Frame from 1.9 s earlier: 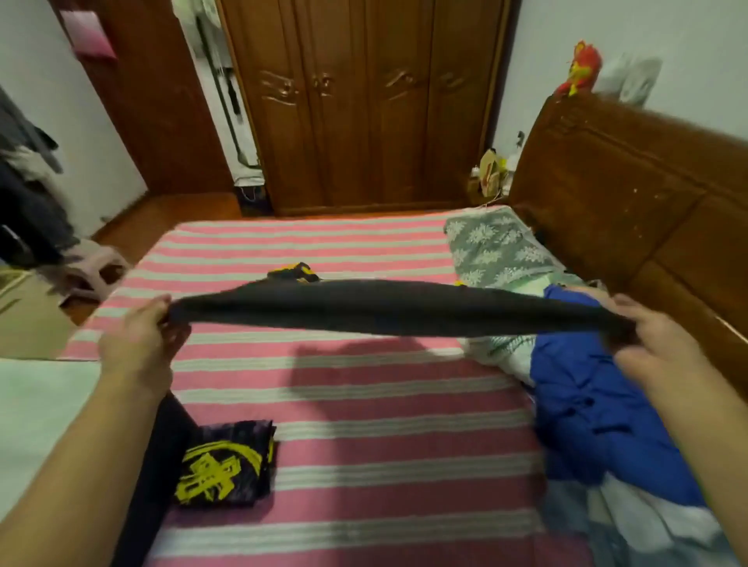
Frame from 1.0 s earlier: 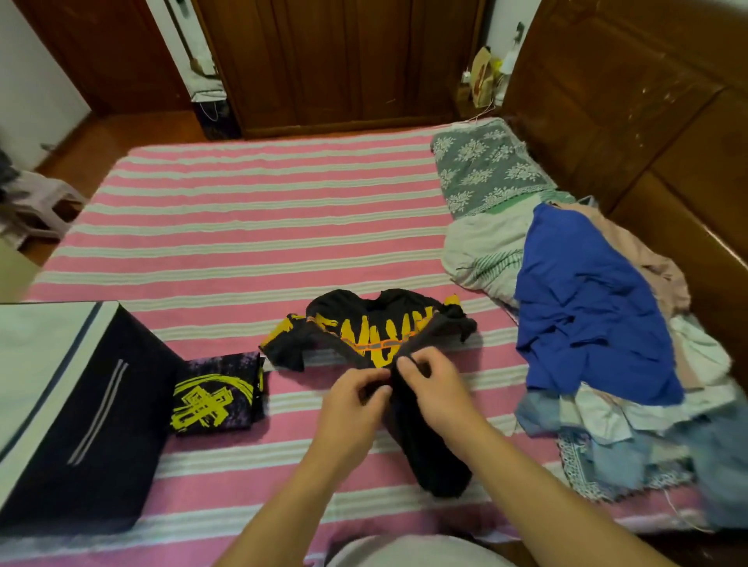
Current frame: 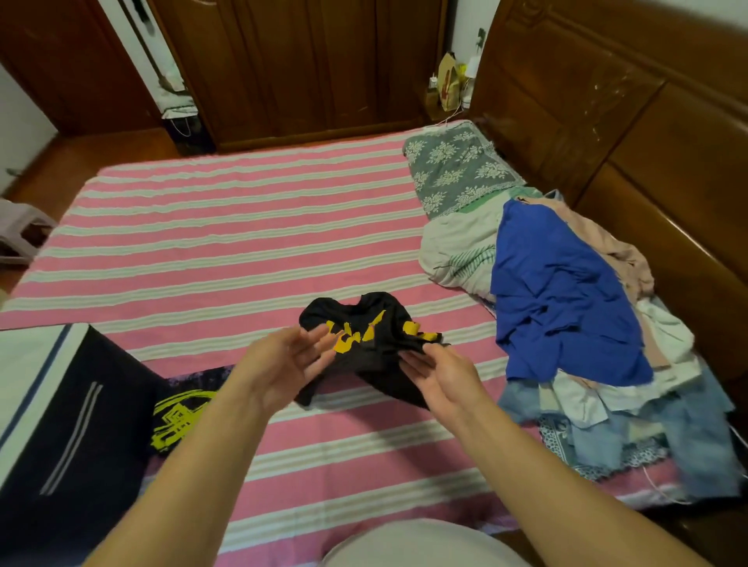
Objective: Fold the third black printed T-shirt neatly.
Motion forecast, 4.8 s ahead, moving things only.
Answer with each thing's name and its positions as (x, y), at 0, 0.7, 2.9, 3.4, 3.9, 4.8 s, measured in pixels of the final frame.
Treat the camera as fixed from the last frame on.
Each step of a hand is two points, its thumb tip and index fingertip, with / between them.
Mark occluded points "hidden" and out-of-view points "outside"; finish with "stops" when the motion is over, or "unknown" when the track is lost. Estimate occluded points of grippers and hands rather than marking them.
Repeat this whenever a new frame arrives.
black T-shirt with yellow lettering: (368, 348) (382, 391) hidden (343, 257) (351, 351) (351, 369)
left hand: (306, 333)/(313, 337) (417, 375)/(415, 373) unknown
right hand: (417, 349)/(415, 342) (415, 363)/(409, 361) unknown

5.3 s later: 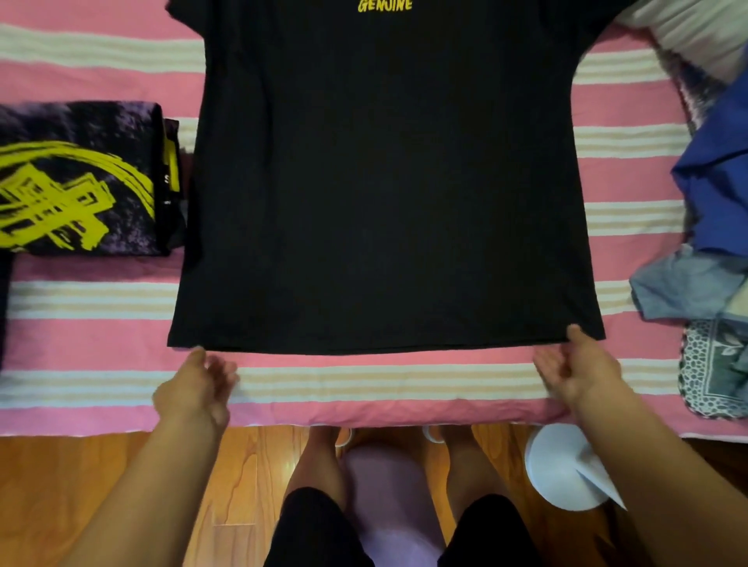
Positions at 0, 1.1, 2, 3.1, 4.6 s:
black T-shirt with yellow lettering: (388, 146) (388, 146) (447, 146) (424, 170) (438, 214)
left hand: (205, 349)/(216, 356) (275, 308)/(266, 284) (482, 43)/(475, 6) (457, 74)/(447, 69) (462, 136)/(460, 137)
right hand: (566, 324)/(551, 333) (627, 312)/(639, 308) (688, 59)/(700, 73) (541, 173)/(537, 177) (589, 349)/(593, 355)

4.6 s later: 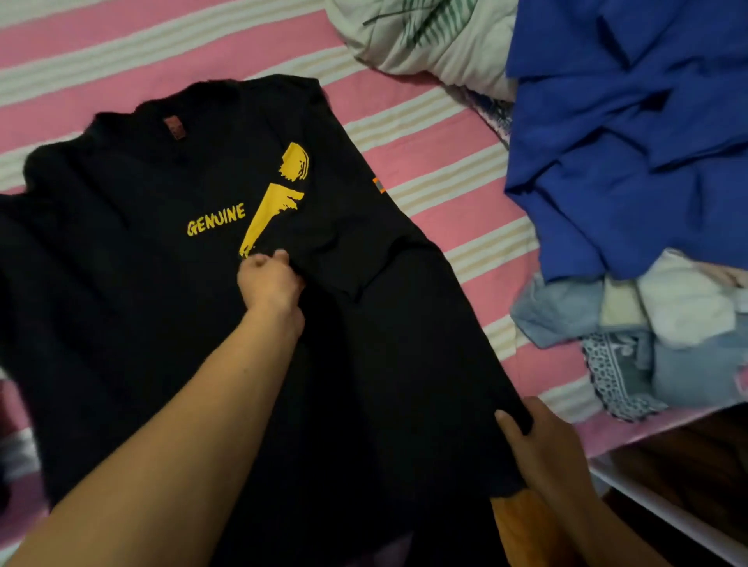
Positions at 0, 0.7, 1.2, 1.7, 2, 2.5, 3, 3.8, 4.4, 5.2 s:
black T-shirt with yellow lettering: (298, 327) (209, 385) (196, 387) (199, 413) (185, 380) (196, 349) (181, 327) (168, 348) (164, 307) (195, 282)
right hand: (499, 409)/(505, 414) outside/(339, 550) outside/(360, 565) (428, 551)/outside (445, 485)/(450, 494) (227, 189)/(215, 180) (161, 164)/(158, 149) (143, 378)/(131, 335) (264, 248)/(263, 233) (284, 249)/(292, 244)

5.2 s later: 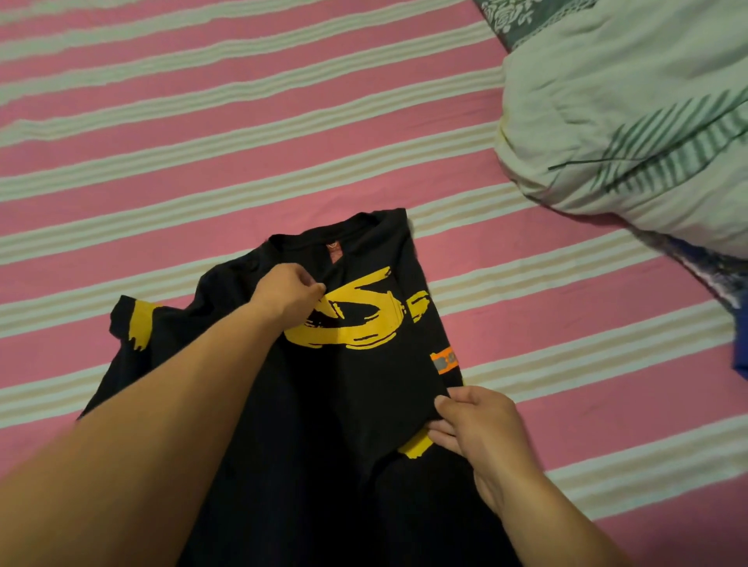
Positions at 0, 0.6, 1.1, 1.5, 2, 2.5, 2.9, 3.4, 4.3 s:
black T-shirt with yellow lettering: (327, 421) (343, 425) (340, 439) (309, 443) (311, 437) (312, 455) (303, 460) (261, 450) outside
left hand: (320, 279)/(312, 285) (382, 277)/(381, 279) (368, 321)/(354, 285) (306, 309)/(301, 300) (370, 348)/(351, 305) (181, 360)/(137, 324) (130, 400)/(100, 402) (67, 433)/(56, 442) outside
right hand: (435, 400)/(438, 390) (439, 399)/(445, 394) (439, 393)/(435, 367) (390, 330)/(403, 286) (388, 329)/(401, 283) (320, 348)/(326, 296) (312, 356)/(323, 308) (144, 316)/(155, 292) (79, 372)/(73, 374)

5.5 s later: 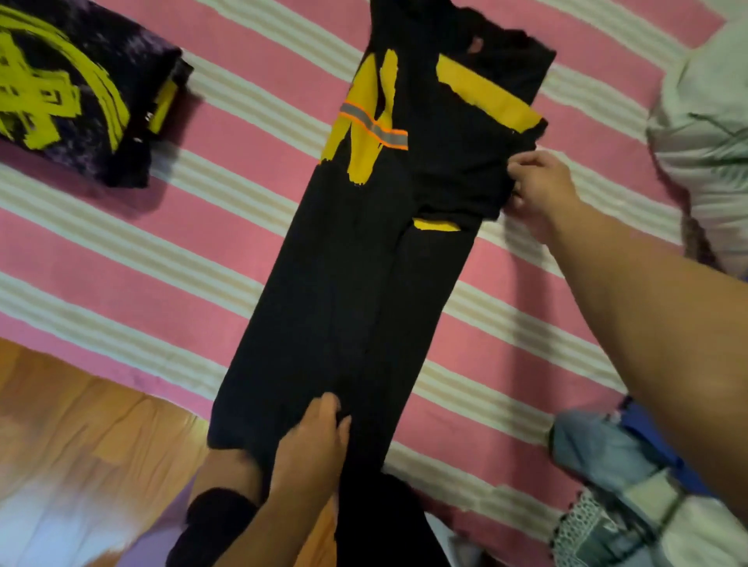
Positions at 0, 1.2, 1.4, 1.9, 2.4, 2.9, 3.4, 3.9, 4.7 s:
black T-shirt with yellow lettering: (368, 240) (380, 273) (378, 281) (384, 279) (400, 253) (437, 194) (435, 179) (441, 185) (426, 182)
left hand: (352, 415)/(344, 415) (361, 485)/(360, 479) (388, 498)/(379, 466) (259, 412)/(241, 432) (367, 243)/(368, 217) (428, 106)/(435, 64) (471, 62)/(482, 29) (497, 109)/(491, 95) (426, 66)/(440, 103)
right hand: (512, 178)/(511, 166) (574, 212)/(565, 164) (539, 240)/(558, 202) (405, 423)/(399, 442) (544, 245)/(556, 248) (590, 168)/(602, 163) (562, 196)/(559, 184) (574, 220)/(585, 204) (469, 133)/(474, 123)

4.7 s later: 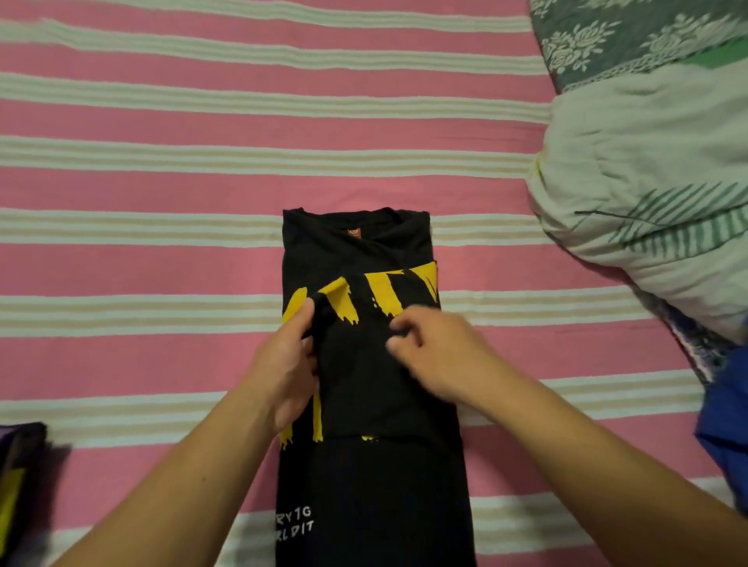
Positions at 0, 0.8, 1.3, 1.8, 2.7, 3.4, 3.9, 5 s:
black T-shirt with yellow lettering: (372, 409) (369, 404) (372, 411) (380, 554) (381, 560) outside outside outside
left hand: (312, 296)/(345, 311) (362, 335)/(347, 288) (302, 242)/(303, 243) (267, 533)/(292, 506) (372, 425)/(361, 366) outside outside outside
right hand: (389, 337)/(389, 317) (406, 294)/(421, 253) (405, 240)/(401, 230) (481, 516)/(458, 485) (383, 418)/(388, 361) outside outside outside

